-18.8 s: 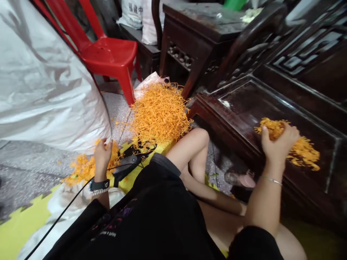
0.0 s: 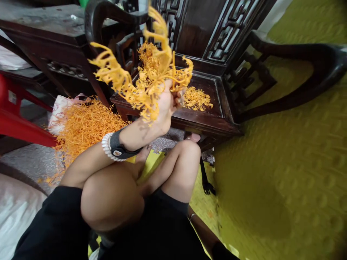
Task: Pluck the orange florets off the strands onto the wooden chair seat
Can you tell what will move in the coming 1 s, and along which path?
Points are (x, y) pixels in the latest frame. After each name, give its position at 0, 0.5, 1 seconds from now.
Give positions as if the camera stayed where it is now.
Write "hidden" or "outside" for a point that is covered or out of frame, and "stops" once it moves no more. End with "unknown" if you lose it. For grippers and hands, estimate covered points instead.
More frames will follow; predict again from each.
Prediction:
bunch of orange floret strands: hidden (143, 77) (158, 90)

